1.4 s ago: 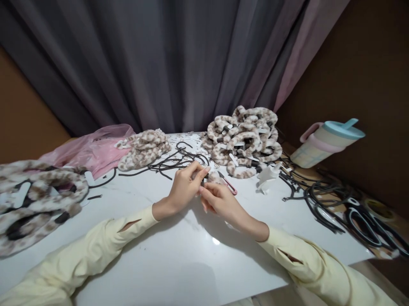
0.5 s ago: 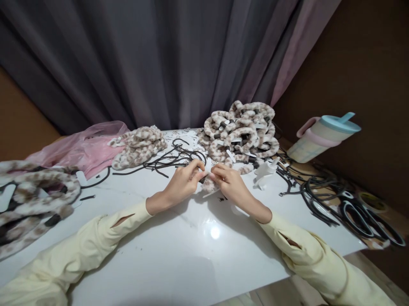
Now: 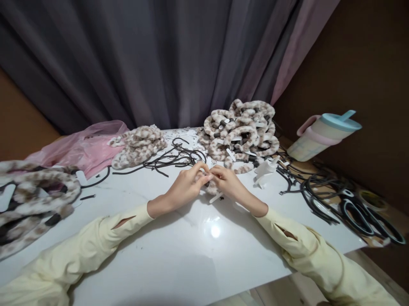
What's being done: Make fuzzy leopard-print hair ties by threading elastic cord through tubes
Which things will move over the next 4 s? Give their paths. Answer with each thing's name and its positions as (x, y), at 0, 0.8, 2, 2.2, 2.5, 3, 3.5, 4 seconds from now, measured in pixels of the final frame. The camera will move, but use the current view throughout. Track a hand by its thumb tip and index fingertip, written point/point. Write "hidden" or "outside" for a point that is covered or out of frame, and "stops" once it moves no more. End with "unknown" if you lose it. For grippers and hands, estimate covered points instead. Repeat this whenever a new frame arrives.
fuzzy leopard-print ring: (210, 184) (206, 179) (204, 187) (205, 189) (207, 191) (205, 192) (198, 183) (203, 181)
black elastic cord: (212, 179) (203, 173) (206, 175) (210, 178) (209, 172) (211, 174) (202, 169) (207, 175)
left hand: (209, 176)/(208, 175) (204, 165)/(200, 169) (201, 168)/(198, 174) (203, 168)/(201, 173) (210, 172)/(204, 177) (209, 173)/(203, 177) (203, 162)/(195, 166) (207, 173)/(201, 170)
right hand: (208, 174)/(207, 179) (203, 177)/(201, 188) (207, 179)/(201, 180) (215, 172)/(205, 172) (215, 172)/(206, 171) (217, 173)/(204, 164) (217, 179)/(209, 172) (208, 179)/(204, 171)

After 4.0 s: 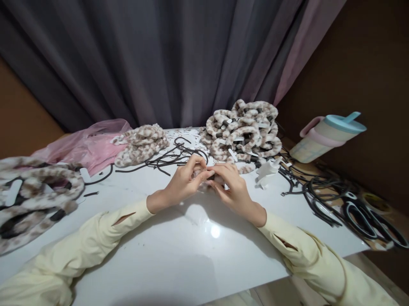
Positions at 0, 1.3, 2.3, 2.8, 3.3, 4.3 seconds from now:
fuzzy leopard-print ring: (206, 180) (202, 194) (206, 204) (204, 207) (206, 210) (204, 199)
black elastic cord: (210, 174) (195, 202) (195, 198) (199, 192) (205, 195) (204, 186)
left hand: (210, 172)/(203, 169) (196, 183)/(198, 180) (195, 189)/(199, 181) (194, 188)/(196, 188) (198, 196)/(196, 196) (198, 189)/(196, 188)
right hand: (210, 178)/(207, 171) (203, 186)/(194, 166) (201, 189)/(200, 190) (201, 194)/(200, 190) (205, 195)/(205, 195) (204, 189)/(212, 192)

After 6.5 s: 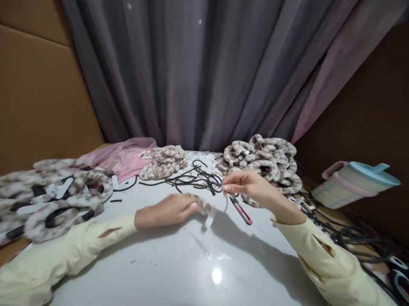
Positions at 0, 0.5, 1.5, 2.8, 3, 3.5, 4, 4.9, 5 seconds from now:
fuzzy leopard-print ring: (200, 208) (193, 212) (194, 210) (192, 202) (190, 200) (188, 207) (195, 203) (183, 204) (183, 204)
black elastic cord: (226, 200) (204, 219) (210, 206) (198, 207) (192, 203) (193, 206) (195, 201) stops
left hand: (200, 203)/(200, 210) (198, 217)/(197, 219) (201, 210)/(195, 216) (196, 199)/(195, 200) (194, 193)/(192, 194) (196, 197)/(195, 200) (189, 207)/(194, 206) (192, 211)/(198, 205) (191, 211)/(197, 206)
right hand: (222, 188)/(222, 190) (204, 221)/(199, 227) (208, 206)/(200, 209) (216, 222)/(193, 211) (214, 225)/(192, 200) (191, 207)/(184, 217) (197, 208)/(198, 220) (197, 214)/(205, 221) (200, 213)/(204, 221)

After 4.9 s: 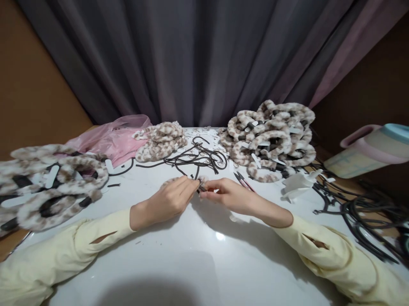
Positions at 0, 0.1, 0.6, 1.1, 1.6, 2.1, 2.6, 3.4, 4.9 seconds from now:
fuzzy leopard-print ring: (185, 186) (184, 186) (184, 186) (188, 192) (193, 197) (193, 202) (197, 191) (198, 186) (203, 179)
black elastic cord: (198, 182) (198, 181) (195, 181) (202, 190) (217, 189) (200, 196) (201, 187) (204, 181) (205, 183)
left hand: (195, 192)/(202, 186) (194, 192)/(200, 187) (195, 195)/(200, 197) (200, 207)/(211, 205) (203, 218)/(210, 217) (199, 224)/(201, 225) (194, 203)/(209, 201) (203, 188)/(202, 184) (203, 171)/(202, 176)
right hand: (201, 195)/(209, 202) (204, 194)/(209, 202) (224, 192)/(212, 194) (216, 192)/(209, 198) (228, 187)/(215, 182) (212, 223)/(213, 217) (214, 194)/(210, 202) (217, 181)/(208, 185) (203, 178)/(210, 191)

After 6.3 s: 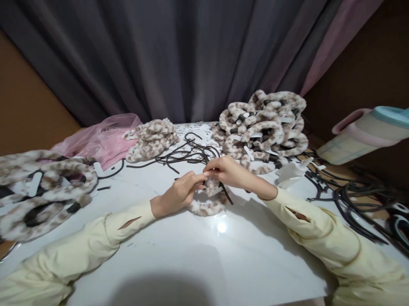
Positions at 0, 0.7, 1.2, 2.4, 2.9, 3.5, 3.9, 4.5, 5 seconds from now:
fuzzy leopard-print ring: (206, 196) (194, 182) (197, 176) (195, 176) (196, 176) (199, 174) stops
black elastic cord: (224, 190) (196, 170) (199, 169) (196, 171) (196, 172) (202, 166) (196, 174) (196, 177) (197, 177)
left hand: (199, 184)/(207, 182) (196, 160)/(191, 169) (200, 162)/(197, 162) (194, 161)/(194, 164) (195, 160)/(196, 162) (201, 170)/(205, 168) (196, 168)/(200, 169) (196, 168)/(199, 174) (199, 161)/(197, 167)
right hand: (206, 173)/(203, 178) (200, 178)/(199, 182) (203, 171)/(212, 180) (197, 177)/(203, 186) (202, 165)/(204, 164) (204, 168)/(208, 173) (200, 171)/(201, 171) (200, 174)/(202, 179) (204, 171)/(199, 169)

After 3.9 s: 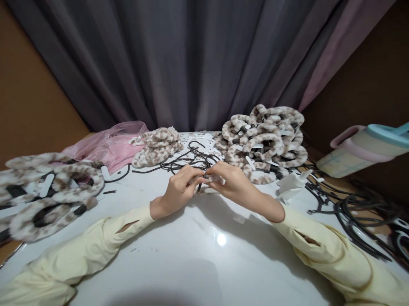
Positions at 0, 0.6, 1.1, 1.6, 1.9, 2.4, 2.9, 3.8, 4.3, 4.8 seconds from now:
fuzzy leopard-print ring: (204, 183) (207, 183) (204, 182) (206, 184) (208, 187) (197, 176) (201, 176) (209, 177) (198, 182) (199, 183)
black elastic cord: (201, 182) (200, 185) (201, 185) (204, 185) (206, 188) (197, 175) (221, 200) (210, 173) (199, 168) (201, 175)
left hand: (201, 176)/(205, 177) (201, 176)/(204, 182) (204, 169)/(201, 175) (203, 177)/(206, 185) (203, 186)/(209, 195) (199, 161)/(196, 168) (201, 164)/(200, 169) (208, 174)/(210, 174) (201, 160)/(197, 167) (205, 162)/(201, 164)
right hand: (205, 179)/(206, 179) (205, 182)/(206, 186) (208, 179)/(203, 177) (210, 181)/(210, 188) (209, 192)/(212, 194) (207, 178)/(204, 182) (199, 182)/(207, 191) (217, 170)/(211, 175) (207, 178)/(205, 178) (202, 179)/(207, 191)

